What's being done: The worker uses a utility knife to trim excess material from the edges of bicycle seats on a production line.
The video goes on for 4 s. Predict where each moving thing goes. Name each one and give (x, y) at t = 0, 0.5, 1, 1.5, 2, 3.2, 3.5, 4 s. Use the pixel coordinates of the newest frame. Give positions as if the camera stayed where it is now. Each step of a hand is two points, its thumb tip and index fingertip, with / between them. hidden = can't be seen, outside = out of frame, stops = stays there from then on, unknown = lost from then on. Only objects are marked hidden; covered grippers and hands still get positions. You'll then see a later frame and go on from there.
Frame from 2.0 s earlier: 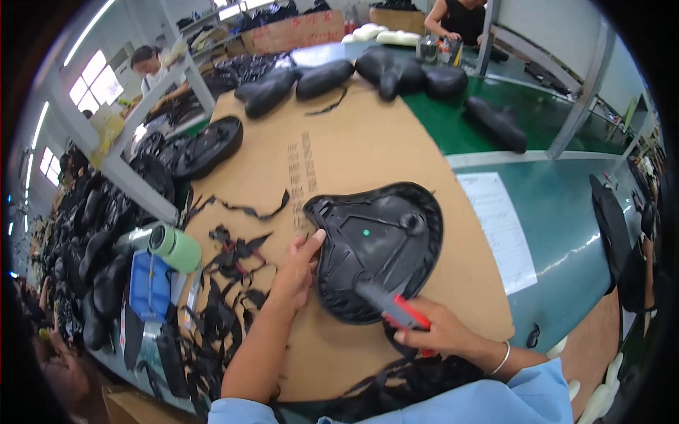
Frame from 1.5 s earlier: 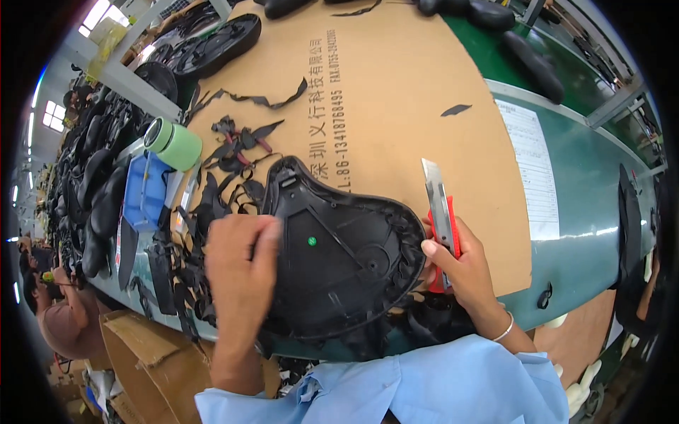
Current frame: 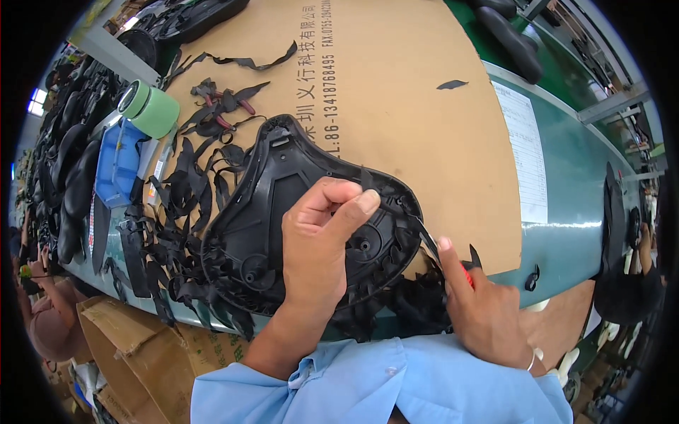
red utility knife: (451, 265) (413, 184) (409, 162) (415, 171) (419, 203) (432, 191) (443, 199) (424, 241)
black bicycle seat: (297, 228) (292, 219) (303, 202) (325, 224) (326, 217) (330, 252) (332, 252) (303, 225)
thin black trim strip: (382, 199) (342, 109) (352, 126) (362, 143) (372, 160) (246, 153) stops
left hand: (374, 200)/(367, 202) (328, 96)/(331, 109) (343, 93)/(335, 102) (374, 133)/(370, 121) (362, 100)/(358, 99) (149, 197)/(147, 159) (311, 308)/(290, 266) (298, 276)/(252, 240)
right hand: (456, 289)/(439, 238) (424, 216)/(394, 163) (416, 189)/(396, 135) (433, 194)/(416, 145) (442, 229)/(429, 179) (470, 201)/(432, 177) (465, 218)/(436, 176) (433, 271)/(433, 225)

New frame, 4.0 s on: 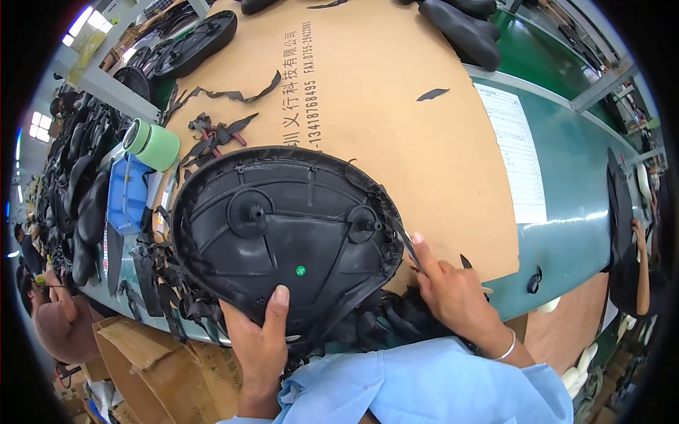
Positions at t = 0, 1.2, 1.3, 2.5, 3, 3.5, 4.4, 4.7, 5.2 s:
red utility knife: (412, 250) (418, 161) (427, 179) (459, 150) (512, 150) (485, 53) (374, 285) (405, 207) (431, 245)
black bicycle seat: (286, 244) (322, 276) (323, 272) (357, 246) (158, 43) stops
black bicycle seat: (463, 31) (463, 31) (463, 31) (463, 31) (463, 31) (463, 20) (287, 229) (282, 269) (277, 270)
left hand: (285, 290)/(245, 260) (358, 199)/(341, 206) (359, 198)/(343, 210) (314, 180)/(320, 192) (219, 48)/(237, 54) (347, 115)/(343, 111) (221, 192)/(247, 183) (242, 198)/(226, 186) (369, 244)/(355, 248)
right hand: (424, 280)/(417, 234) (417, 198)/(410, 145) (441, 199)/(432, 142) (433, 184)/(449, 132) (496, 156)/(508, 135) (473, 42)/(484, 40) (373, 289)/(356, 267) (384, 239)/(385, 216) (440, 259)/(442, 216)

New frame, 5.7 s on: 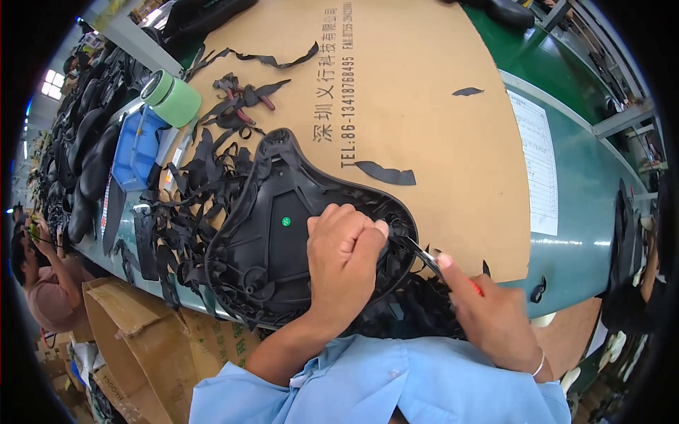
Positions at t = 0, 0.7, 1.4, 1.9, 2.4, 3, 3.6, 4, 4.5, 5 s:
red utility knife: (440, 269) (443, 276) (427, 238) (428, 181) (423, 168) (423, 202) (418, 237) (397, 182) (404, 270) (395, 142)
black bicycle seat: (297, 238) (290, 241) (280, 232) (308, 208) (315, 211) (309, 194) (322, 194) (283, 173) (269, 234) (317, 271)
thin black trim strip: hidden hidden (367, 204) hidden hidden (370, 70) (211, 37) stops
left hand: (383, 226)/(369, 248) (332, 231)/(324, 258) (316, 211)/(332, 198) (374, 138)/(365, 144) (377, 127)/(371, 118) (336, 58)/(340, 76) (264, 128)/(256, 147) (249, 178)/(241, 146) (254, 269)/(208, 240) (297, 319)/(316, 316)
right hand: (465, 298)/(444, 258) (458, 306)/(451, 257) (449, 273)/(438, 222) (430, 219)/(417, 162) (435, 195)/(426, 144) (441, 230)/(432, 180) (439, 272)/(434, 217) (409, 207)/(399, 157) (416, 298)/(411, 258) (391, 184)/(391, 138)

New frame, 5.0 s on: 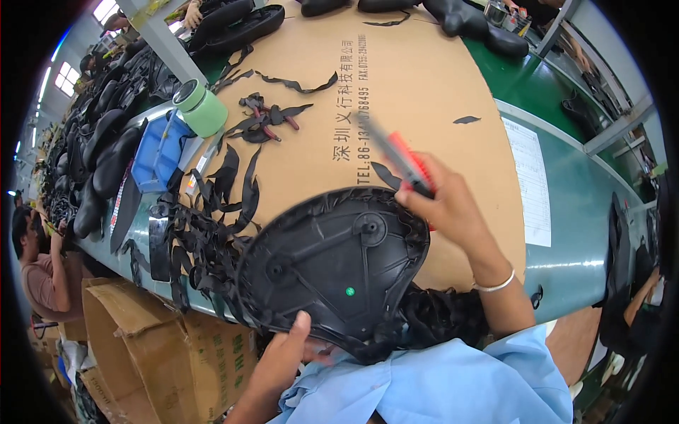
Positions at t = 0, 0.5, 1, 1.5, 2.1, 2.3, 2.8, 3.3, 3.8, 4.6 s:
red utility knife: (403, 161) (455, 172) (444, 176) (435, 220) (444, 282) (465, 238) (452, 231) (493, 222) (437, 150) (472, 130)
black bicycle seat: (334, 270) (349, 267) (355, 263) (351, 270) (351, 263) (351, 263) (351, 263) (387, 247) (390, 244) (382, 254)
black trim strip: hidden hidden hidden (390, 222) (347, 153) (302, 150) (264, 202) hidden hidden hidden
left hand: (310, 321)/(326, 321) (377, 204)/(370, 202) (405, 209)/(394, 215) (402, 226)/(395, 226) (323, 134)/(332, 150) (318, 173)/(310, 170) (215, 172)/(230, 167) (291, 211)/(289, 181) (345, 232)/(341, 223) (320, 203)/(310, 202)
right hand: (399, 196)/(400, 159) (440, 212)/(447, 165) (428, 209)/(428, 181) (466, 247)/(445, 205) (447, 315)/(446, 267) (445, 265)/(477, 213) (430, 251)/(459, 212) (473, 238)/(511, 200) (448, 167)/(435, 141) (470, 169)/(459, 144)

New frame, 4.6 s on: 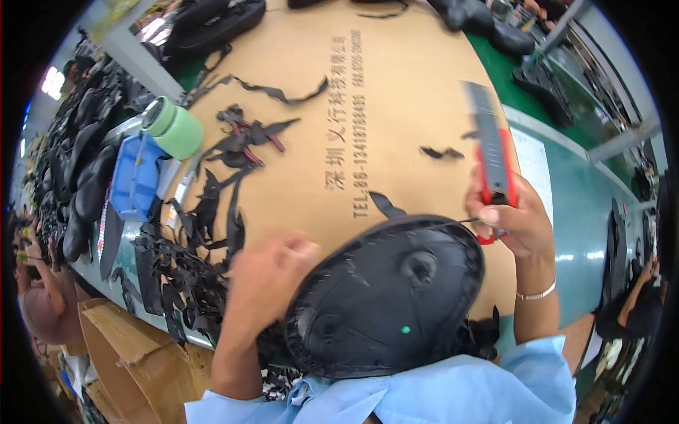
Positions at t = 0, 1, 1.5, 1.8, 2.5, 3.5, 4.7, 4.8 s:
red utility knife: (493, 167) (521, 153) (531, 99) (545, 132) (546, 150) (451, 247) (428, 277) (435, 284)
black bicycle seat: (382, 299) (188, 33) (197, 36) stops
black bicycle seat: (543, 90) (543, 90) (528, 76) (533, 91) (512, 147) (314, 293) (313, 286) (310, 286)
black trim strip: hidden hidden hidden hidden hidden hidden (375, 264) (390, 257)
left hand: (311, 248)/(300, 239) (226, 50)/(234, 52) (267, 58)/(280, 68) (383, 85)/(381, 93) (400, 161)/(393, 164) (396, 261)/(380, 263) (388, 285)/(381, 287) (385, 283)/(379, 284)
right hand: (487, 218)/(475, 181) (507, 167)/(510, 152) (521, 89)/(528, 89) (534, 123)/(532, 123) (536, 162)/(541, 157) (447, 268)/(443, 239) (460, 304)/(443, 265) (456, 309)/(436, 272)

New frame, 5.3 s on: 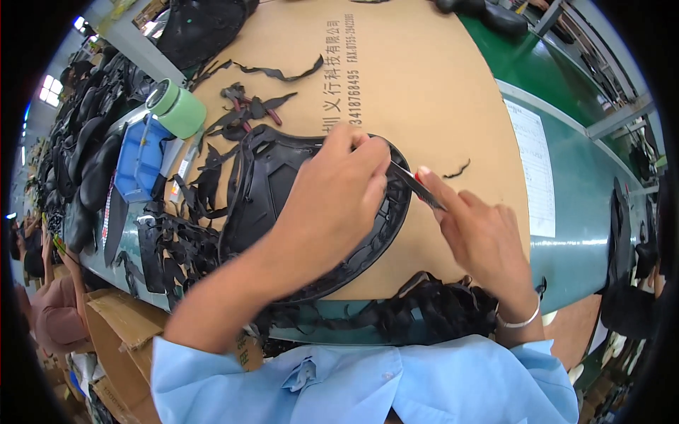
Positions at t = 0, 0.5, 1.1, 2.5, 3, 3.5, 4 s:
red utility knife: (422, 190) (437, 211) (409, 139) (425, 213) (451, 184) (407, 213) (418, 283)
black bicycle seat: (308, 217) (322, 220) (324, 233) (343, 231) (336, 236) (283, 206) (282, 250)
black trim strip: (314, 135) (236, 63) (341, 80) stops
thin black trim strip: hidden hidden hidden (294, 141) (369, 72) stops
left hand: (383, 172)/(373, 157) (213, 37)/(215, 39) (382, 166)/(377, 166) (186, 97)/(201, 69) (303, 197)/(290, 190) (251, 230)/(230, 203) (278, 296)/(243, 271)
right hand: (446, 218)/(429, 171) (437, 243)/(426, 188) (402, 174)/(412, 120) (437, 248)/(435, 196) (453, 208)/(455, 163) (426, 242)/(402, 200) (433, 310)/(427, 268)

